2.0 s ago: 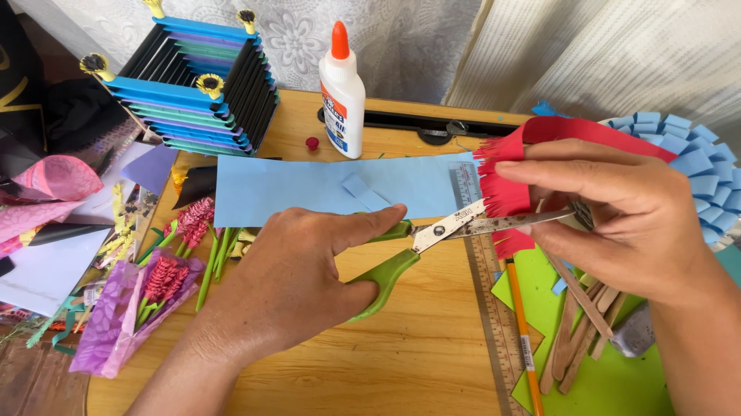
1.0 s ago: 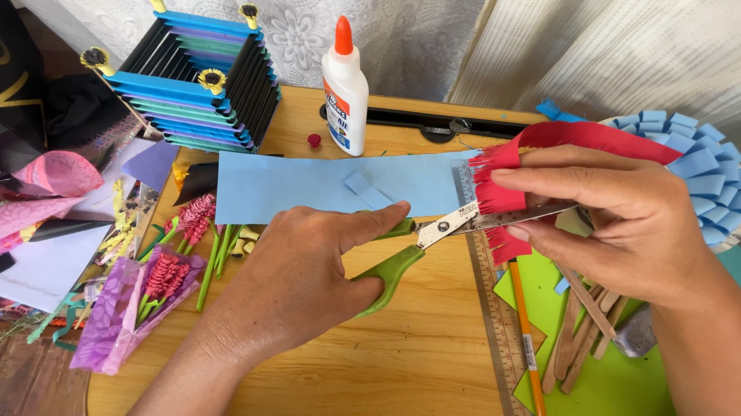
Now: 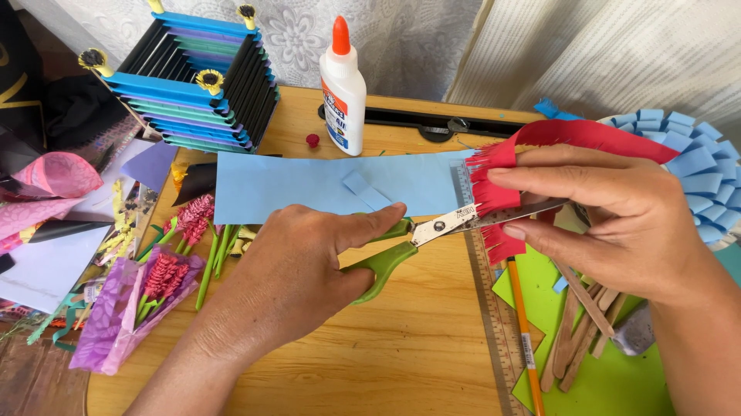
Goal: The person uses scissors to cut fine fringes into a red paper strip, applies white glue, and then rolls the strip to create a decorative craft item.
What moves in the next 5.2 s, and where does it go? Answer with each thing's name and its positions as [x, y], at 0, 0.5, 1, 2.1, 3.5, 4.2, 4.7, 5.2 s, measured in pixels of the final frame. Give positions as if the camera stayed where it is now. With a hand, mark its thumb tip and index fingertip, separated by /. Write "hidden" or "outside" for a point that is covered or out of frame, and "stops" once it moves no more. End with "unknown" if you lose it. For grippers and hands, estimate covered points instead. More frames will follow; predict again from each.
right hand: [514, 228]/[508, 172] [504, 238]/[493, 183] [505, 238]/[491, 184] [524, 210]/[507, 164] [502, 222]/[500, 177] [509, 219]/[501, 182] [504, 224]/[500, 179] [505, 229]/[502, 175]

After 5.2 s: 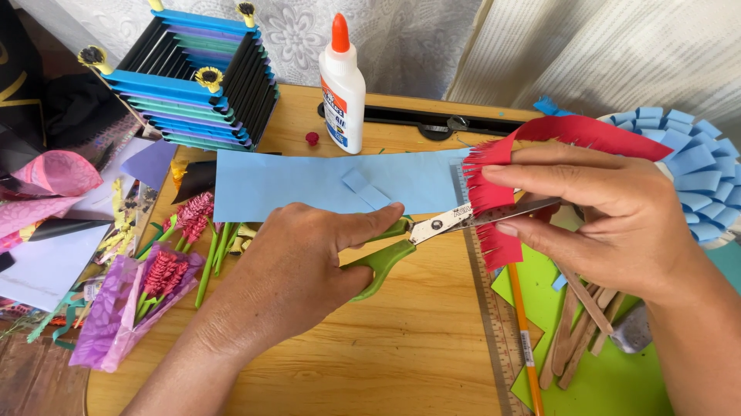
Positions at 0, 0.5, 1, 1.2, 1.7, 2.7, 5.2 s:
green-handled scissors: [428, 229] [429, 230] [432, 229] [433, 230] [413, 224] [409, 227] [407, 236]
red fringed paper strip: [492, 158] [489, 160] [484, 165] [484, 165] [504, 153] [519, 140] [486, 157]
left hand: [356, 268]/[402, 213] [357, 270]/[405, 214] [363, 270]/[407, 209] [359, 270]/[406, 212] [345, 269]/[387, 204] [341, 271]/[386, 208] unknown
right hand: [504, 227]/[501, 172] [500, 234]/[495, 173] [497, 233]/[487, 178] [496, 234]/[487, 178] [527, 213]/[514, 167] [531, 214]/[524, 147] [496, 189]/[506, 150]

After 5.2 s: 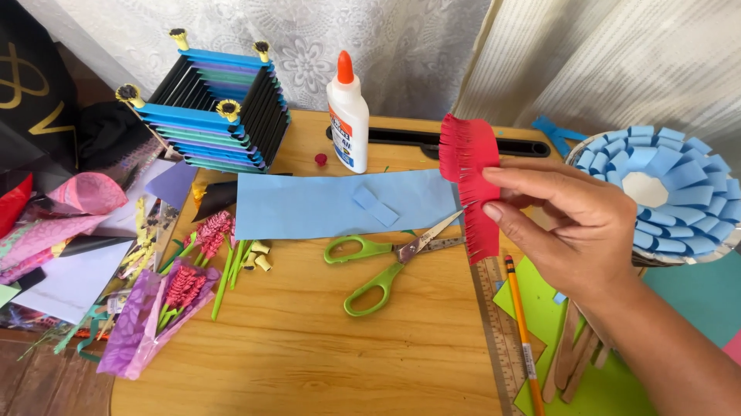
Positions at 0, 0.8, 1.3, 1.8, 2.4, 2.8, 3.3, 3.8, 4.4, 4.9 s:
green-handled scissors: [404, 252] [404, 252] [407, 254] [411, 259] [379, 232] [403, 246] [405, 244] [408, 246] [401, 240] [412, 244]
red fringed paper strip: [476, 179] [472, 184] [476, 182] [487, 185] [504, 173] [473, 184] [462, 192] stops
right hand: [487, 208]/[493, 172] [485, 209]/[486, 174] [489, 208]/[491, 170] [492, 207]/[503, 173] [502, 197]/[516, 161] [481, 219]/[487, 184] [474, 231]/[479, 194] stops

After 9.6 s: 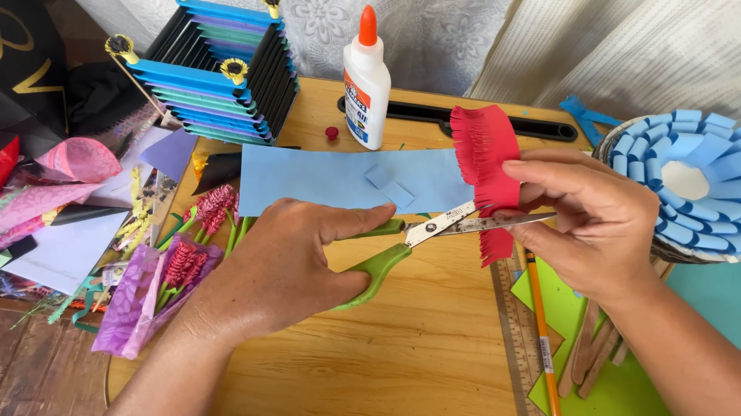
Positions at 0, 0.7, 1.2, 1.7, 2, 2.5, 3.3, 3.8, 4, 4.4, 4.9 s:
green-handled scissors: [423, 231] [408, 222] [407, 216] [430, 228] stops
red fringed paper strip: [493, 174] [501, 171] [513, 170] [493, 172] [489, 174] [487, 176] [485, 175] [485, 175] [484, 175] [478, 179] [476, 180]
left hand: [352, 275]/[394, 214] [340, 270]/[379, 207] [339, 265]/[379, 202] [364, 274]/[400, 214] [365, 274]/[402, 214] [366, 273]/[401, 214] [364, 269]/[402, 214] [361, 266]/[399, 218] [360, 263]/[399, 217] [364, 269]/[403, 215] [367, 269]/[406, 216]
right hand: [502, 221]/[515, 167] [512, 203]/[522, 164] [508, 203]/[529, 157] [499, 215]/[515, 169] [493, 217]/[509, 172] [494, 217]/[507, 174] [489, 219]/[501, 173] [492, 218]/[503, 173] [492, 218]/[503, 174] [484, 221]/[495, 178] [480, 224]/[491, 181]

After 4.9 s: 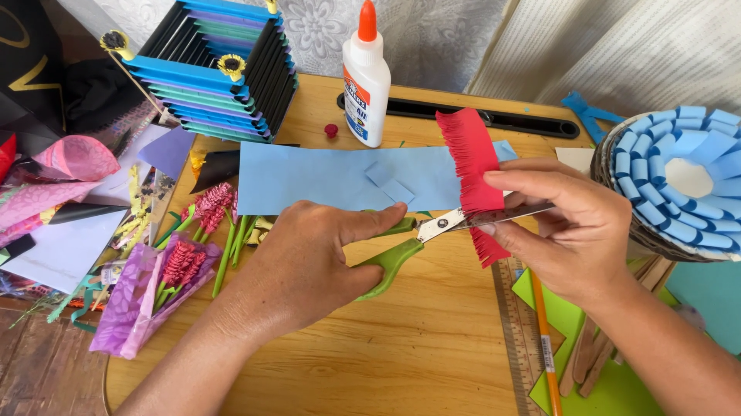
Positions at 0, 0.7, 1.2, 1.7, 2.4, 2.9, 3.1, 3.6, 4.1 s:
green-handled scissors: [434, 226] [434, 228] [405, 220] [412, 219] [419, 219] [421, 219] [421, 218] [424, 224] [423, 225]
red fringed paper strip: [477, 177] [476, 179] [500, 165] [494, 170] [490, 165] [497, 157] [495, 181] [492, 178] [492, 173]
left hand: [367, 267]/[406, 213] [364, 264]/[404, 217] [336, 265]/[378, 205] [341, 266]/[382, 205] [352, 265]/[390, 205] [354, 265]/[392, 203] [357, 264]/[392, 202] [356, 269]/[396, 208] [357, 269]/[395, 209]
right hand: [481, 222]/[493, 178] [480, 225]/[493, 179] [521, 196]/[524, 158] [517, 197]/[517, 161] [518, 192]/[500, 173] [507, 198]/[499, 165] [496, 209]/[500, 167] [497, 214]/[501, 162] [491, 217]/[506, 148]

